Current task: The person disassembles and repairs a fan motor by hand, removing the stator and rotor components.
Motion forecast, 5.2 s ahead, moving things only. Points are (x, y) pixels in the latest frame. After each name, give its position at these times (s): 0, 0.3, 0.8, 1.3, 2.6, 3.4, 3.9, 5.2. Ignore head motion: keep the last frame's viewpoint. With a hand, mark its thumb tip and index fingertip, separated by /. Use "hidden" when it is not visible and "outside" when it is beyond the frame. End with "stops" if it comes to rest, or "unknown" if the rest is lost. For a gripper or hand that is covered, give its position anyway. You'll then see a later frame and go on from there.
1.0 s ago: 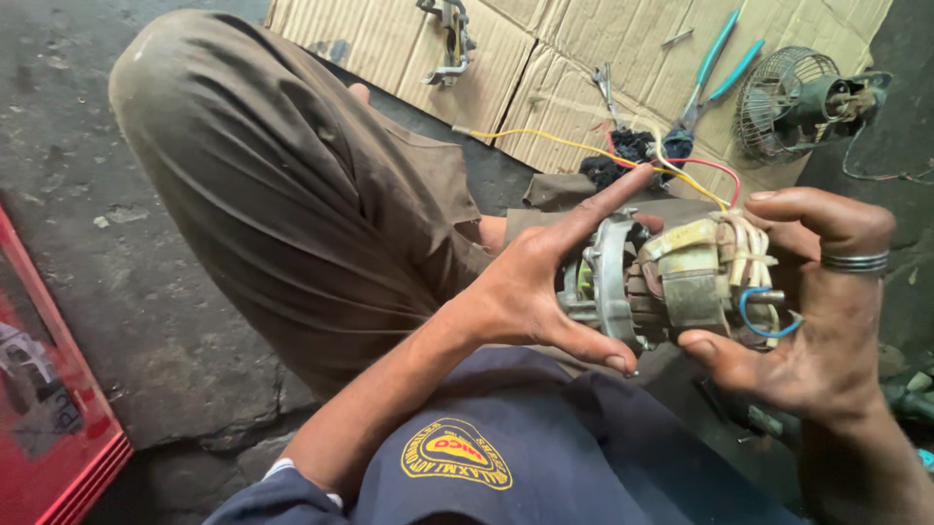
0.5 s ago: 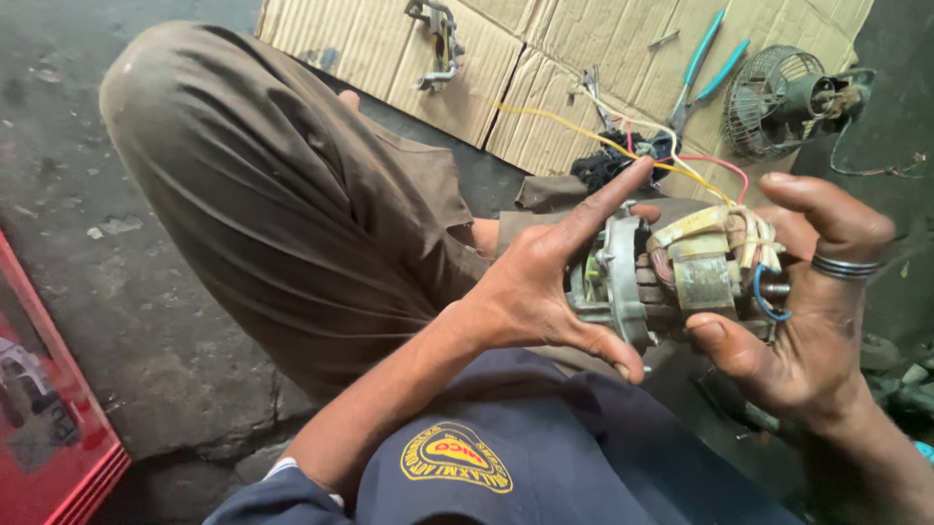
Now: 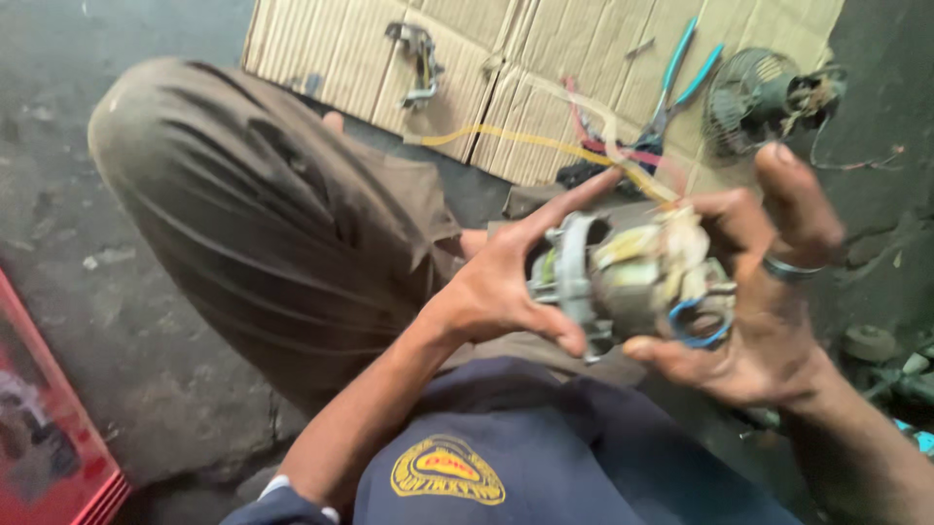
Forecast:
teal-handled pliers: (677, 82) (677, 82) (677, 82) (677, 82) hidden (754, 222) (615, 224) (681, 100)
left hand: (587, 362)/(604, 181) (534, 311)/(619, 232) (567, 314)/(622, 198) (566, 276)/(592, 185) (510, 246)/(550, 139) (502, 244)/(530, 163) (564, 259)/(515, 137) (612, 320)/(605, 181)
right hand: (637, 319)/(786, 155) (637, 374)/(689, 164) (617, 347)/(705, 195) (736, 110)/(706, 95) (698, 187)/(700, 158) (736, 300)/(729, 274) (658, 273)/(669, 270) (666, 313)/(711, 165)

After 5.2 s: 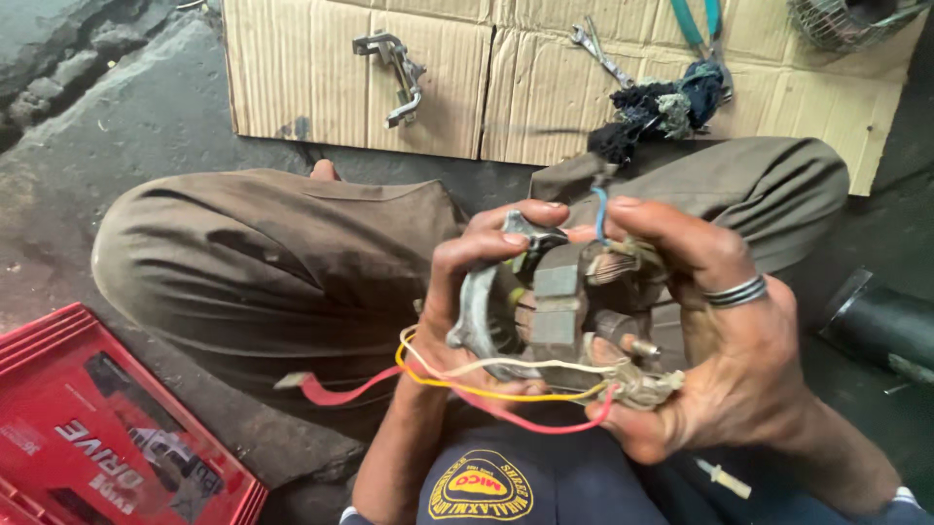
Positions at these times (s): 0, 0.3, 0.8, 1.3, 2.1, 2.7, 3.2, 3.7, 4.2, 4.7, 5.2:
left hand: (552, 404)/(513, 250) (567, 396)/(523, 260) (557, 396)/(494, 261) (574, 375)/(501, 228) (587, 360)/(510, 264) (558, 394)/(533, 229) (572, 404)/(544, 244) (506, 429)/(566, 260) (505, 391)/(596, 250) (515, 401)/(604, 263) (445, 384)/(589, 265)
right hand: (594, 415)/(637, 214) (567, 398)/(628, 231) (580, 375)/(659, 231) (592, 334)/(623, 217) (624, 266)/(655, 208) (626, 450)/(564, 380) (632, 377)/(556, 358) (638, 423)/(572, 328) (642, 422)/(557, 336) (645, 382)/(567, 350) (619, 441)/(546, 375)

